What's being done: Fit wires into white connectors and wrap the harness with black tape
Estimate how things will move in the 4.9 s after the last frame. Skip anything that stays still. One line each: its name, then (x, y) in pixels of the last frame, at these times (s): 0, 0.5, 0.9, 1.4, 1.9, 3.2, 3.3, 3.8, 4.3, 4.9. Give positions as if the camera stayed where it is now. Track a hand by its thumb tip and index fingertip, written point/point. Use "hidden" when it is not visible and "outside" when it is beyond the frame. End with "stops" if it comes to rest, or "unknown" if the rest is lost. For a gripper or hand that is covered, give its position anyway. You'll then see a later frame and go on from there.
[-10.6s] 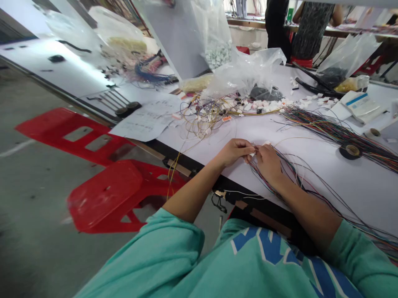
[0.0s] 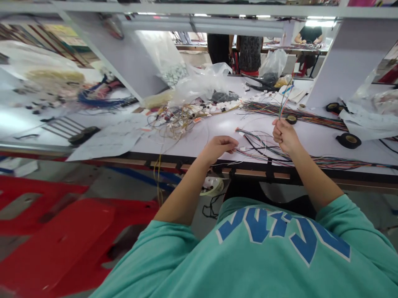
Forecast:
multicolored wire harness: (274, 152) (275, 154) (287, 154) (303, 158) (308, 156) (298, 154) (301, 156) (312, 157) (303, 158) (305, 158)
white plastic connector: (291, 84) (292, 107) (293, 131) (301, 135) (313, 130) (322, 141) (322, 142) (330, 156) (318, 153) (322, 161)
large black tape roll: (349, 141) (349, 141) (349, 141) (349, 141) (342, 141) (308, 145) (312, 139) (298, 143) (308, 149) (306, 133)
left hand: (239, 147)/(237, 145) (257, 111)/(262, 122) (296, 140)/(288, 145) (299, 148)/(289, 150) (308, 144)/(301, 144) (309, 145)/(303, 149) (311, 147)/(303, 140) (317, 156)/(307, 153) (304, 157)/(303, 155) (308, 150)/(300, 141)
right hand: (274, 117)/(275, 124) (259, 157)/(258, 157) (293, 123)/(288, 128) (307, 133)/(297, 129) (342, 147)/(339, 141) (306, 156)/(302, 147) (307, 154)/(303, 144) (319, 160)/(304, 153) (306, 152)/(303, 156) (309, 153)/(307, 154)

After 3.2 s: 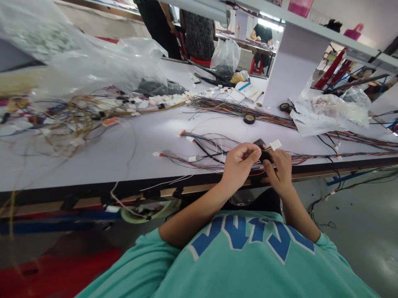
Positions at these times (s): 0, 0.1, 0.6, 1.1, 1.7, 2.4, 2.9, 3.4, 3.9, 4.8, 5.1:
multicolored wire harness: (255, 161) (259, 161) (267, 164) (260, 164) (261, 164) (258, 164) (256, 163) (254, 166) (259, 163) (260, 164) (258, 165)
white plastic connector: (275, 145) (276, 146) (282, 161) (272, 158) (277, 166) (272, 162) (276, 154) (276, 163) (289, 151) (288, 150) (289, 157)
large black tape roll: (262, 151) (265, 145) (251, 151) (264, 155) (259, 139) (254, 152) (251, 147) (244, 149) (252, 146) (241, 160) (250, 160)
left hand: (263, 152)/(259, 155) (265, 154)/(258, 145) (271, 162)/(262, 158) (261, 162)/(260, 159) (263, 157)/(256, 145) (255, 162)/(254, 159) (253, 161)/(255, 167) (251, 150)/(254, 159) (255, 159)/(254, 156) (255, 180)/(251, 154) (255, 171)/(254, 160)
right hand: (263, 161)/(259, 151) (264, 159)/(259, 148) (272, 167)/(260, 159) (261, 158)/(260, 162) (265, 158)/(263, 159) (257, 159)/(263, 163) (253, 158)/(257, 155) (255, 161)/(257, 166) (264, 152)/(267, 160) (263, 152)/(268, 159) (259, 157)/(267, 164)

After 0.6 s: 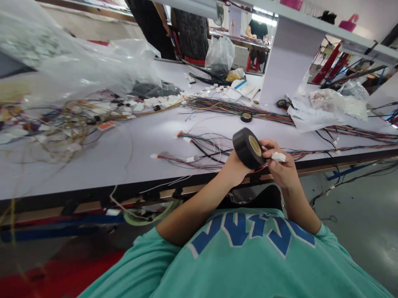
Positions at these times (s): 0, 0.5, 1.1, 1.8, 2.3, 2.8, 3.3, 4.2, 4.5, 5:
multicolored wire harness: (264, 161) (258, 161) (259, 161) (256, 161) (253, 160) (252, 163) (257, 160) (258, 161) (255, 163) (254, 157)
white plastic connector: (279, 157) (270, 155) (274, 162) (270, 159) (273, 150) (274, 159) (286, 146) (285, 146) (287, 153) (288, 164)
large black tape roll: (248, 148) (261, 152) (255, 136) (251, 149) (248, 144) (240, 147) (249, 143) (238, 157) (248, 157) (248, 140)
left hand: (268, 158)/(260, 155) (259, 159)/(258, 156) (259, 154)/(253, 142) (252, 160)/(252, 157) (251, 158)/(252, 165) (247, 147)/(251, 156) (252, 156)/(252, 153) (253, 177)/(248, 151) (253, 169)/(251, 157) (250, 156)/(246, 144)
right hand: (269, 164)/(258, 156) (258, 155)/(257, 159) (262, 155)/(261, 156) (254, 157)/(260, 160) (251, 156)/(255, 152) (253, 159)/(255, 163) (261, 149)/(264, 156) (260, 149)/(266, 156) (256, 155)/(265, 161) (255, 152)/(255, 155)

